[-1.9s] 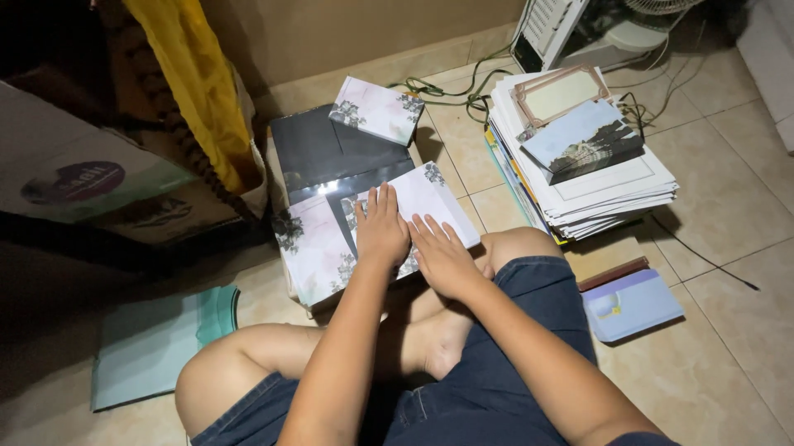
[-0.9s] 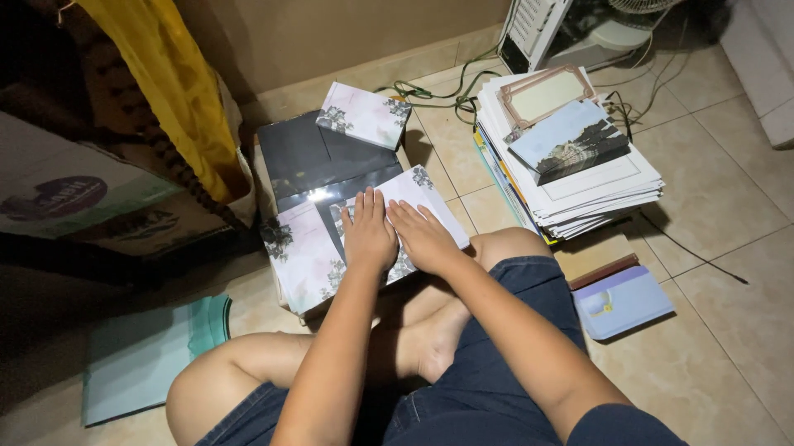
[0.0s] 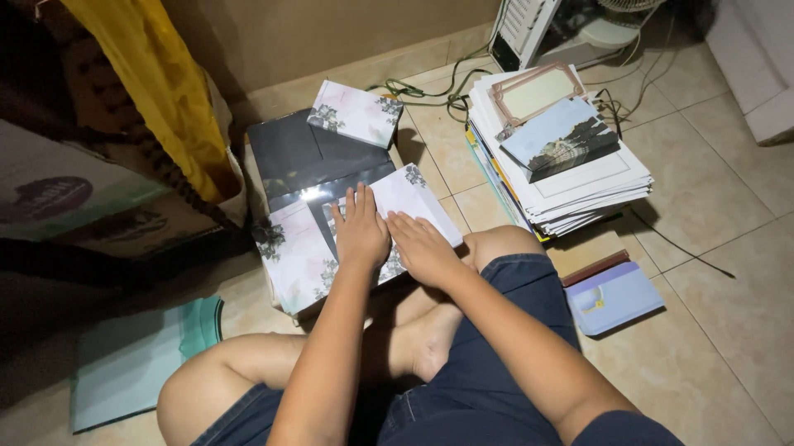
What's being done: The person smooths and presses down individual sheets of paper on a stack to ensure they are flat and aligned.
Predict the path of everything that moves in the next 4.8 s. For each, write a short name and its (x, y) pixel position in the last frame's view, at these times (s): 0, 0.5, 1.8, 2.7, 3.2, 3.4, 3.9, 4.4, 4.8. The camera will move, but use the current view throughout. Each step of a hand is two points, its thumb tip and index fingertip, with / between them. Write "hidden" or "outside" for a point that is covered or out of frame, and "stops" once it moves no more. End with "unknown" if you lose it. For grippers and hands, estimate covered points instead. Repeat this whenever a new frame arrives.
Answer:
right hand: (400, 243)/(386, 220) (410, 251)/(386, 227) (401, 240)/(389, 215) (401, 242)/(390, 216) (393, 223)/(381, 200) (403, 249)/(393, 225) (400, 241)/(390, 216) (395, 229)/(382, 205) (402, 234)/(377, 211)

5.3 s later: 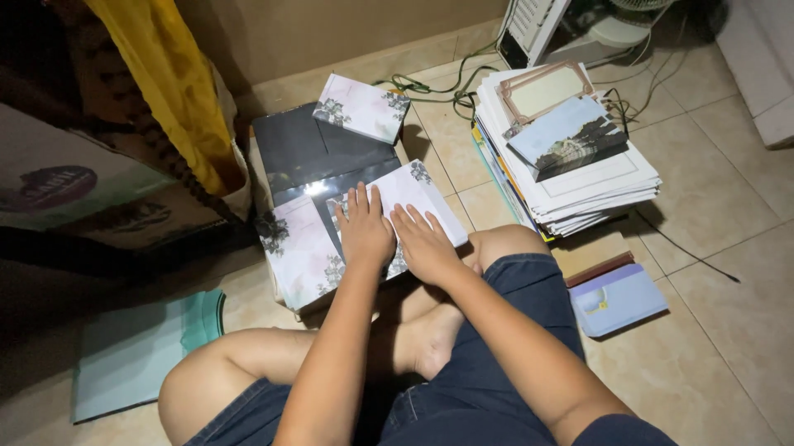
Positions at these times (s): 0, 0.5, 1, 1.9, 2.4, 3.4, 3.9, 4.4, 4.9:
left hand: (381, 217)/(373, 190) (381, 215)/(376, 187) (383, 221)/(375, 193) (381, 218)/(373, 193) (381, 219)/(371, 193) (379, 213)/(374, 187) (380, 213)/(375, 188) (387, 234)/(372, 208) (388, 236)/(372, 210)
right hand: (406, 240)/(392, 215) (406, 248)/(394, 222) (404, 246)/(393, 221) (397, 226)/(384, 202) (394, 217)/(381, 191) (405, 244)/(394, 218) (404, 242)/(392, 217) (391, 209)/(378, 187) (398, 229)/(385, 204)

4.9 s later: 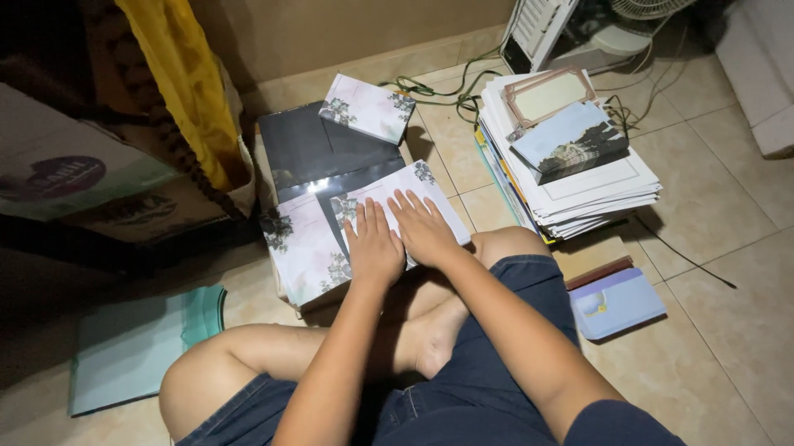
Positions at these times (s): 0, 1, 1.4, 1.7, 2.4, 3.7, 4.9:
pink floral paper sheet: (368, 227) (371, 236) (327, 235) (306, 250) stops
pink floral paper sheet: (421, 203) (421, 203) (421, 203) (421, 203) (421, 203) (399, 222) (378, 227)
left hand: (392, 234)/(377, 207) (427, 285)/(412, 238) (361, 278)/(373, 256) (351, 296)/(353, 255) (454, 329)/(445, 301) (415, 236)/(399, 210) (373, 219)/(368, 201)
right hand: (402, 226)/(390, 202) (416, 223)/(401, 209) (408, 224)/(402, 211) (406, 224)/(402, 211) (411, 217)/(403, 211) (449, 226)/(459, 213) (435, 254)/(449, 220)

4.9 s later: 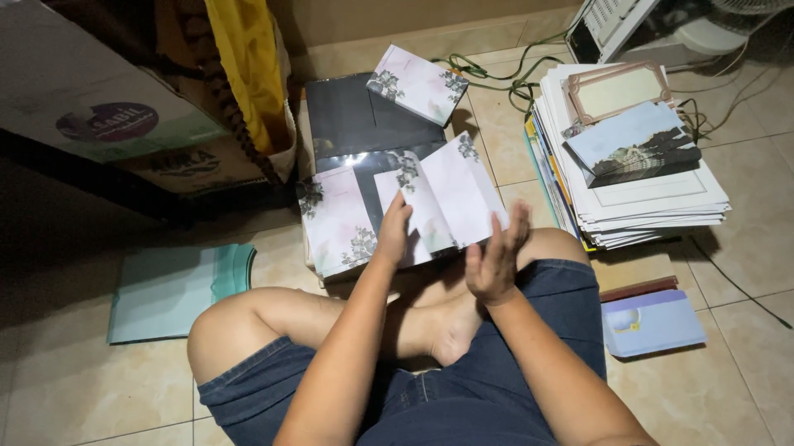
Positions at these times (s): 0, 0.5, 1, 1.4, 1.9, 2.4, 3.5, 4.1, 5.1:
pink floral paper sheet: (414, 208) (400, 215) (409, 212) (408, 211) (406, 213) (406, 213) (408, 215) (406, 220) (403, 214)
right hand: (470, 244)/(490, 211) (423, 246)/(433, 211) (442, 226)/(424, 194) (431, 209)/(423, 179) (435, 208)/(424, 181) (444, 219)/(421, 192) (441, 211)/(424, 185) (439, 216)/(425, 189) (428, 208)/(424, 181)

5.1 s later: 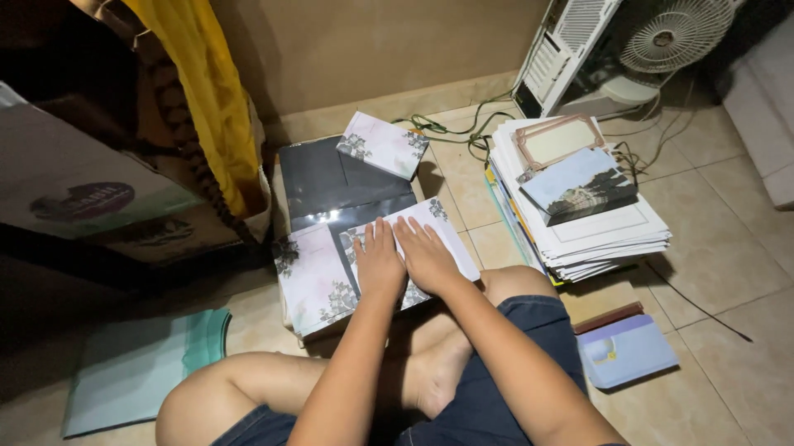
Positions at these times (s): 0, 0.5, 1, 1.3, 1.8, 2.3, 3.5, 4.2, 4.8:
right hand: (402, 252)/(395, 227) (410, 261)/(396, 236) (411, 262)/(400, 238) (414, 262)/(402, 238) (425, 291)/(413, 264) (418, 281)/(408, 255) (412, 253)/(393, 231) (413, 255)/(397, 234) (408, 248)/(394, 227)

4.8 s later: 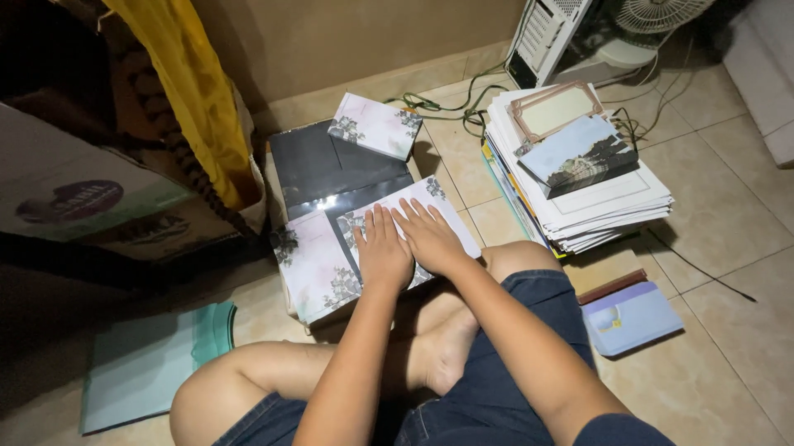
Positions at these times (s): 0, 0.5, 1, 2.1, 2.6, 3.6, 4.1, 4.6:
pink floral paper sheet: (376, 244) (376, 243) (377, 243) (322, 263) stops
pink floral paper sheet: (428, 219) (428, 219) (428, 219) (428, 219) (415, 232) (406, 225) (404, 230) (378, 243)
left hand: (398, 237)/(386, 212) (397, 237)/(385, 210) (414, 254)/(407, 223) (377, 290)/(359, 260) (426, 234)/(426, 231) (414, 217)/(416, 238) (409, 219)/(413, 240) (379, 224)/(346, 201)
right hand: (407, 233)/(392, 212) (400, 219)/(386, 199) (432, 250)/(416, 230) (428, 249)/(423, 228) (454, 243)/(471, 224) (439, 254)/(420, 231) (432, 271)/(462, 218) (411, 267)/(403, 238)

